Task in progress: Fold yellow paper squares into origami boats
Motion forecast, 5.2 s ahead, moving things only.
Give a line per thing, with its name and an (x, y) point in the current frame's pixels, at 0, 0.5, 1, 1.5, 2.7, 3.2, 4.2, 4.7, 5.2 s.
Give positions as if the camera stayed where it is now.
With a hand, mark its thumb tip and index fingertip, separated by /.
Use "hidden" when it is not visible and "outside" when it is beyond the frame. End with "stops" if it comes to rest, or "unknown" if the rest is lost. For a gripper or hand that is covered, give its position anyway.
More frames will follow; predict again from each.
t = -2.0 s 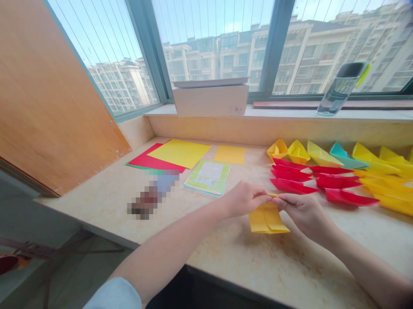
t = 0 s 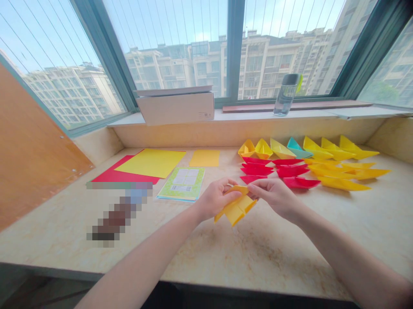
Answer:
partly folded yellow origami paper: (237, 205) (238, 206) (242, 206) (245, 201) (236, 193) (236, 193) (242, 185) (245, 189) (245, 187)
left hand: (243, 194)/(240, 189) (242, 193)/(242, 196) (243, 197)/(243, 199) (242, 198)/(239, 197) (236, 186)/(238, 185) (235, 184)/(238, 185) (226, 172)/(227, 182) (227, 173)/(227, 186) (224, 171)/(225, 184)
right hand: (247, 187)/(246, 197) (248, 185)/(247, 200) (247, 188)/(248, 199) (250, 185)/(245, 190) (248, 189)/(243, 191) (247, 188)/(244, 191) (252, 181)/(249, 188) (255, 179)/(249, 180) (255, 178)/(249, 179)

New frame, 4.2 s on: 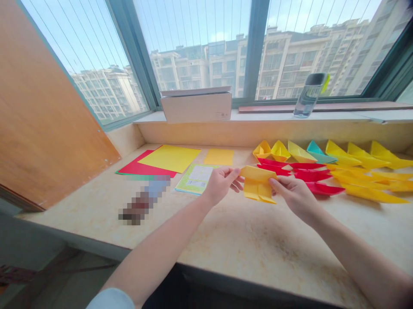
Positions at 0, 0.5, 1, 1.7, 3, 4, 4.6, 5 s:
partly folded yellow origami paper: (258, 184) (261, 187) (262, 186) (259, 207) (251, 191) (253, 189) stops
left hand: (243, 169)/(242, 179) (244, 170)/(242, 184) (241, 168)/(241, 181) (254, 198)/(248, 202) (247, 182)/(250, 179) (252, 185)/(252, 180) (248, 182)/(252, 178) (252, 182)/(254, 178)
right hand: (269, 181)/(265, 188) (272, 179)/(265, 180) (272, 178)/(264, 179) (262, 194)/(261, 198) (265, 202)/(257, 191) (268, 189)/(261, 187) (268, 191)/(254, 181) (268, 187)/(259, 182)

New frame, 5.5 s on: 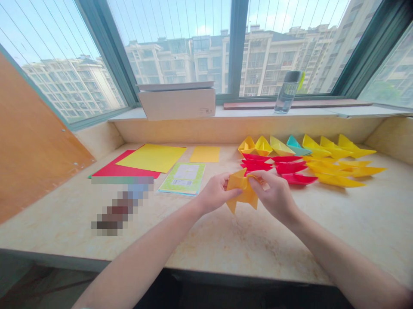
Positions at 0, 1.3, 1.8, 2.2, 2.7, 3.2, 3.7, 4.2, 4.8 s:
partly folded yellow origami paper: (241, 189) (244, 198) (240, 190) (239, 195) (242, 200) (244, 202) (241, 204) (237, 199) (248, 200)
left hand: (246, 192)/(245, 182) (255, 195)/(251, 191) (245, 184)/(243, 183) (244, 181)/(242, 190) (247, 187)/(248, 185) (241, 179)/(247, 181) (236, 179)/(239, 189) (229, 171)/(230, 181) (241, 182)/(241, 184)
right hand: (252, 179)/(248, 178) (247, 180)/(247, 180) (252, 172)/(241, 174) (248, 176)/(237, 177) (243, 183)/(240, 175) (242, 183)/(236, 176) (243, 185)/(239, 180) (240, 194)/(236, 174) (252, 190)/(240, 187)

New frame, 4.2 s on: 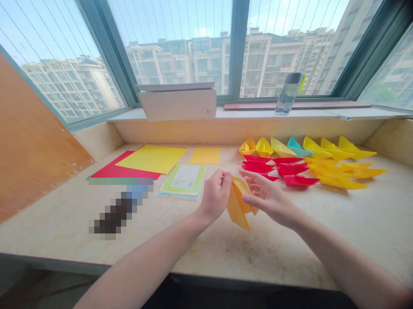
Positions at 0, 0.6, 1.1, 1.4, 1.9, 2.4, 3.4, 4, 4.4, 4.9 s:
partly folded yellow origami paper: (239, 201) (251, 202) (251, 191) (247, 186) (254, 192) (253, 196) (252, 196) (253, 189) (252, 189) (251, 181)
left hand: (231, 173)/(232, 183) (244, 184)/(244, 186) (245, 182)/(245, 182) (244, 182)/(240, 182) (255, 190)/(252, 180) (251, 185)/(248, 182) (252, 186)/(252, 182) (248, 183)/(249, 182) (247, 183)/(248, 180) (241, 177)/(243, 172)
right hand: (242, 196)/(239, 175) (254, 192)/(242, 189) (257, 176)/(261, 166) (252, 179)/(258, 179) (251, 184)/(249, 178) (248, 185)/(250, 181) (247, 185)/(248, 185) (258, 180)/(252, 175) (256, 177)/(249, 178) (268, 166)/(258, 158)

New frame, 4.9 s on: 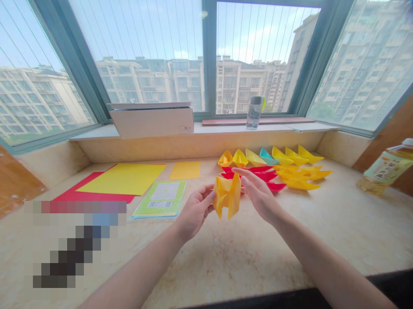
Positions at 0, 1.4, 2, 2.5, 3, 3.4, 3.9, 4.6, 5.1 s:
partly folded yellow origami paper: (227, 195) (229, 204) (228, 203) (224, 191) (219, 188) (215, 189) (212, 191) (218, 198) (217, 202)
left hand: (217, 192)/(221, 186) (226, 199)/(225, 188) (219, 194)/(223, 188) (231, 208)/(233, 195) (214, 189)/(217, 193) (215, 191)/(215, 193) (213, 189)/(212, 195) (219, 195)/(217, 204) (221, 197)/(219, 205)
right hand: (240, 179)/(232, 172) (230, 195)/(227, 196) (236, 188)/(234, 189) (236, 184)/(237, 188) (233, 190)/(235, 194) (230, 194)/(230, 196) (227, 205)/(220, 203) (231, 195)/(226, 209) (225, 204)/(227, 212)

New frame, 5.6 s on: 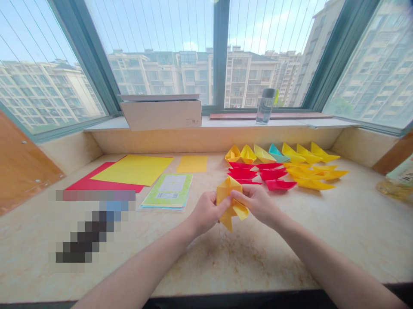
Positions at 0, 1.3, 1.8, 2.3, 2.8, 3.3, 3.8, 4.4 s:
partly folded yellow origami paper: (231, 203) (222, 193) (227, 189) (228, 190) (231, 189) (232, 191) (226, 193) (227, 189)
left hand: (235, 199)/(233, 210) (214, 180)/(209, 180) (217, 183)/(209, 185) (223, 189)/(215, 185) (227, 192)/(231, 187) (228, 192)/(231, 186) (221, 186)/(222, 189) (223, 186)/(222, 181)
right hand: (230, 193)/(233, 202) (234, 198)/(227, 179) (235, 190)/(231, 175) (240, 191)/(233, 180) (236, 190)/(231, 182) (235, 191)/(228, 186) (235, 188)/(228, 185) (240, 185)/(237, 178)

